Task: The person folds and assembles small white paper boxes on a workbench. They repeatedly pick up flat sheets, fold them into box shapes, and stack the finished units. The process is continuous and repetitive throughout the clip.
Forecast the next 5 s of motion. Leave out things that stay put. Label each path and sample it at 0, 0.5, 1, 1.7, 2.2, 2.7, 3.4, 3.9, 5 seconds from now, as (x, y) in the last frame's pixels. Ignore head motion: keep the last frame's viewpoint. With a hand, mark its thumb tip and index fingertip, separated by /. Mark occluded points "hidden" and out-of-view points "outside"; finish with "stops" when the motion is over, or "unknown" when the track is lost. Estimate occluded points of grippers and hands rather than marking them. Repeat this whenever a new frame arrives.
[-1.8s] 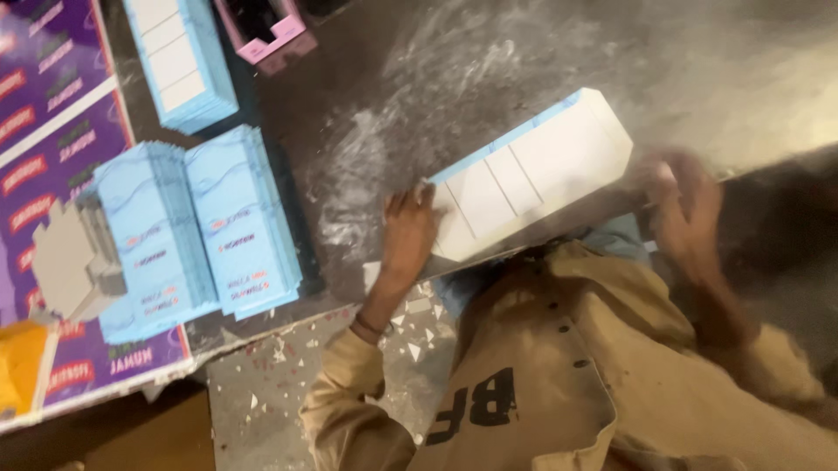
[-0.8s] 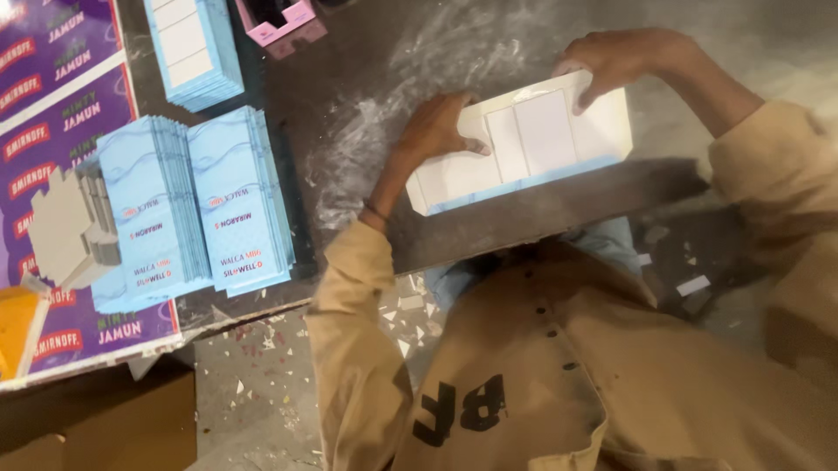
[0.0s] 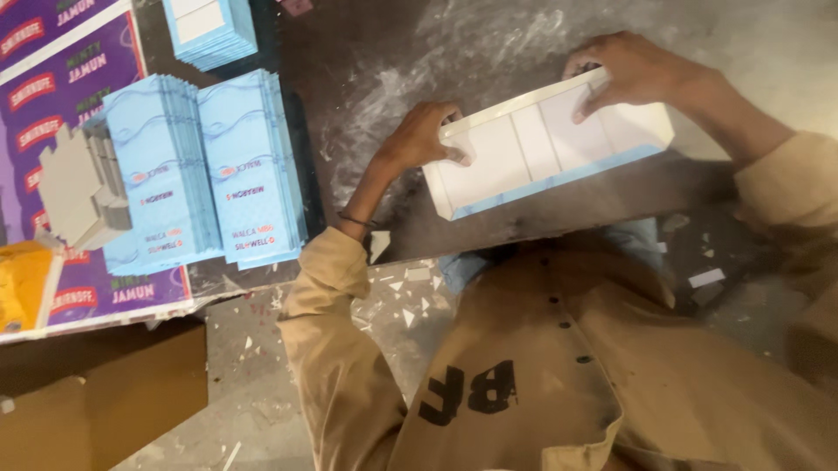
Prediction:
blue and white cardboard box cover: (550, 144) (549, 150) (545, 145) (543, 154) (543, 155) (570, 153) (532, 141) (527, 150) (542, 150)
left hand: (465, 166)/(458, 131) (492, 160)/(490, 115) (491, 167)/(485, 131) (458, 183)/(439, 147) (474, 181)/(449, 136) (503, 175)/(506, 184) (501, 79)/(491, 38) (489, 89)/(485, 45) (490, 102)/(479, 58)
right hand: (579, 125)/(571, 83) (577, 125)/(567, 89) (577, 135)/(586, 91) (540, 141)/(568, 86) (700, 77)/(714, 37) (635, 179)/(637, 149) (554, 113)/(550, 82) (531, 75)/(530, 36) (548, 68)/(582, 9)

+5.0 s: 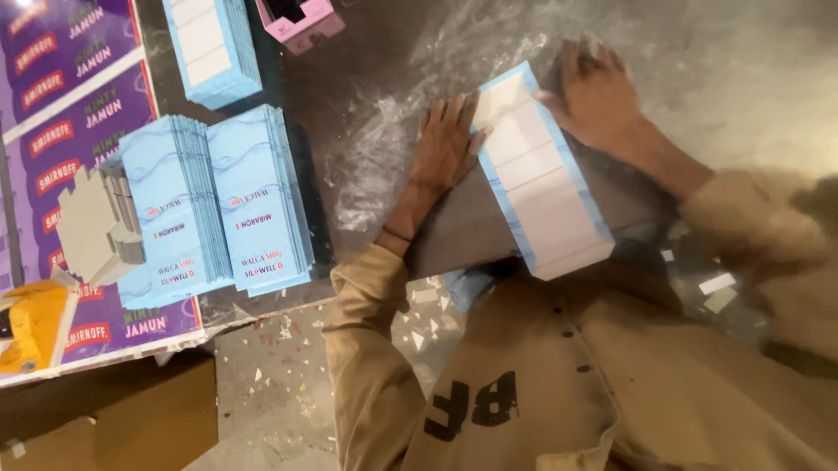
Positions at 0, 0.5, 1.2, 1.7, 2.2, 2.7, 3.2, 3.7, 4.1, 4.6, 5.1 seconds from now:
blue and white cardboard box cover: (540, 174) (534, 185) (569, 151) (528, 181) (534, 185) (533, 185) (538, 187) (537, 182) (537, 187) (544, 188) (535, 190)
left hand: (487, 131)/(475, 91) (505, 134)/(497, 91) (513, 234)/(485, 235) (496, 113)/(492, 94) (475, 125)/(458, 104) (479, 125)/(467, 108) (476, 116)/(470, 103) (479, 109)/(463, 102) (478, 113)/(470, 110) (480, 114)/(452, 89) (486, 125)/(480, 96)
right hand: (541, 98)/(570, 43) (625, 251)/(616, 253) (639, 91)/(633, 79) (537, 102)/(530, 82) (540, 105)/(558, 74) (542, 104)/(550, 80) (549, 100)/(553, 78) (547, 99)/(565, 77) (549, 104)/(558, 84) (541, 109)/(564, 65) (540, 116)/(542, 87)

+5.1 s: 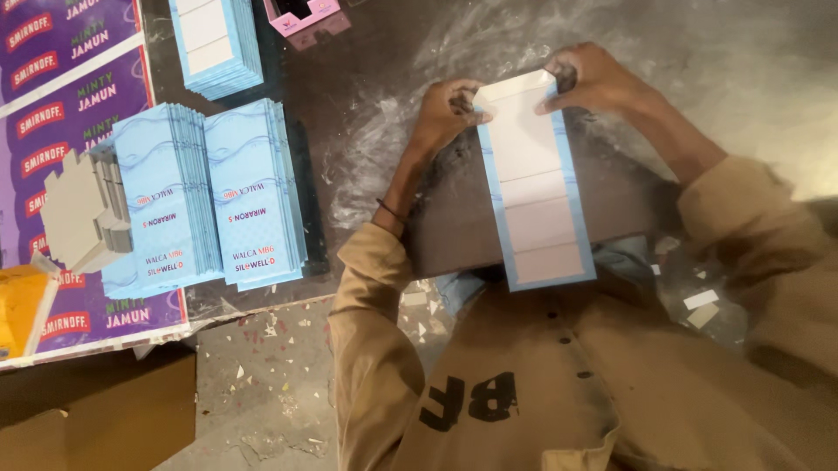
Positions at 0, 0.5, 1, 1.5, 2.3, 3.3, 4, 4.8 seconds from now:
blue and white cardboard box cover: (534, 184) (544, 186) (553, 194) (550, 195) (532, 207) (369, 172) (140, 20) (199, 5)
left hand: (489, 118)/(484, 89) (492, 121)/(485, 104) (501, 140)/(502, 110) (498, 140)/(495, 115) (518, 196)/(477, 150) (361, 205)/(367, 206) outside (241, 31)/(179, 23)
right hand: (542, 111)/(545, 84) (549, 115)/(553, 87) (534, 144)/(538, 98) (520, 150)/(531, 100) (565, 194)/(578, 155) (546, 197)/(530, 176) (548, 194)/(543, 178) (542, 194)/(548, 179)

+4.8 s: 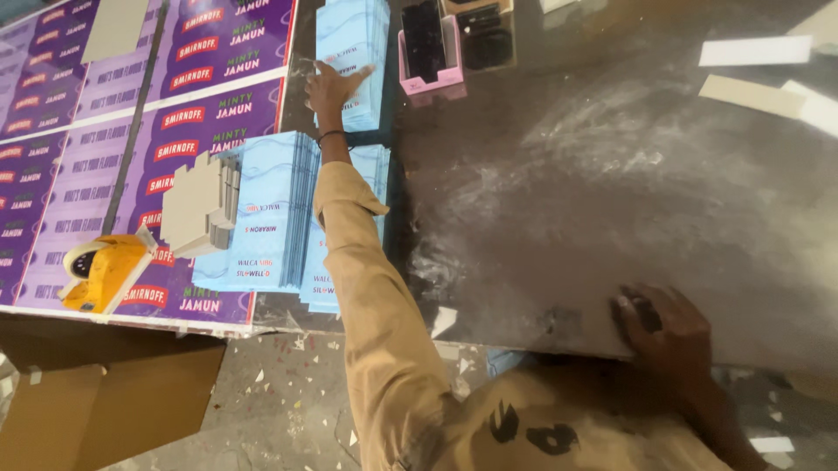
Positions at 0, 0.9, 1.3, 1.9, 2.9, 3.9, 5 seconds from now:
blue and white cardboard box cover: hidden hidden hidden hidden hidden outside (653, 245)
left hand: (370, 86)/(321, 69) (373, 86)/(321, 64) (374, 87)/(321, 62) (376, 90)/(321, 61) (374, 98)/(312, 68) (765, 286)/(815, 247) (610, 243)/(600, 192)
right hand: (623, 300)/(631, 287) (626, 304)/(634, 290) (629, 303)/(639, 290) (623, 305)/(633, 293) (617, 302)/(628, 288) outside (739, 269)/(740, 249)

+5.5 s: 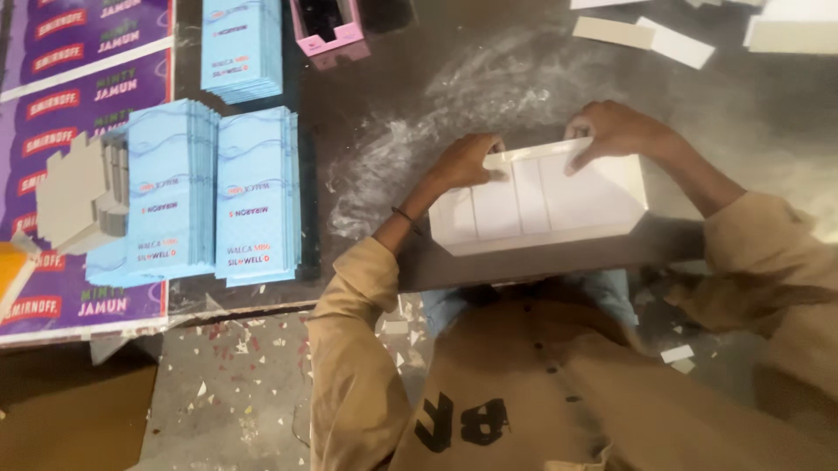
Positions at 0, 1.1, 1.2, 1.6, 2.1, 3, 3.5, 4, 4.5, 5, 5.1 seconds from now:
blue and white cardboard box cover: (537, 196) (534, 208) (537, 203) (542, 211) (540, 208) (540, 212) (613, 224) (546, 203) stops
left hand: (504, 180)/(499, 152) (464, 215)/(452, 177) (468, 217)/(456, 176) (479, 213)/(470, 179) (492, 210)/(486, 177) (498, 228)/(453, 187) (542, 257)/(506, 210) (500, 206)/(498, 166) (474, 206)/(470, 178) (498, 198)/(501, 157) (497, 198)/(501, 167)
right hand: (571, 172)/(572, 145) (589, 197)/(568, 171) (561, 204)/(564, 158) (511, 214)/(517, 188) (512, 209)/(524, 171) (602, 280)/(597, 278) (642, 230)/(641, 206) (562, 178)/(554, 153) (566, 179)/(562, 150) (565, 178)/(559, 150) (565, 177)/(556, 153)

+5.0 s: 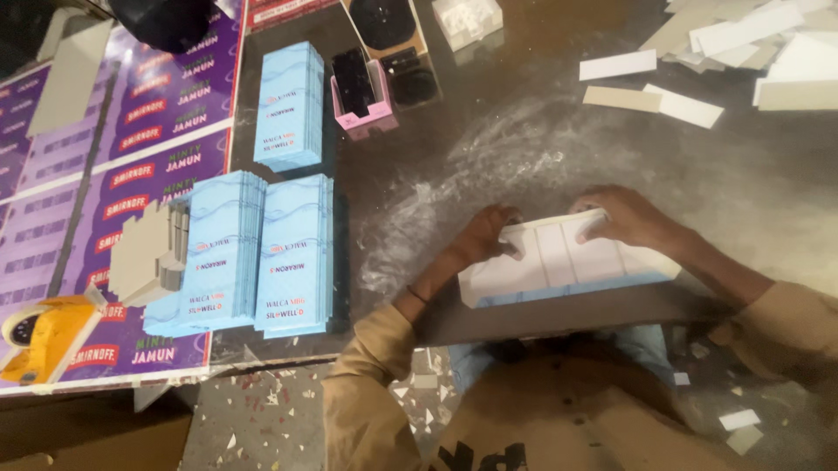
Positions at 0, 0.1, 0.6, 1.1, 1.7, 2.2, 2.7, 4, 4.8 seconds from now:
blue and white cardboard box cover: (568, 259) (568, 260) (562, 261) (562, 260) (566, 273) (567, 258) (559, 237) (567, 260) (570, 267)
left hand: (517, 257)/(520, 218) (516, 257)/(520, 228) (494, 262)/(496, 239) (479, 271)/(478, 244) (496, 289)/(481, 262) (527, 306)/(525, 308) (510, 168)/(524, 173) (522, 197)/(521, 174) (510, 211)/(522, 189)
right hand: (581, 241)/(576, 214) (582, 240)/(572, 217) (597, 251)/(605, 224) (585, 249)/(591, 228) (620, 318)/(610, 329) (583, 252)/(583, 228) (576, 245)/(572, 220) (577, 185)/(578, 162) (565, 217)/(575, 181)

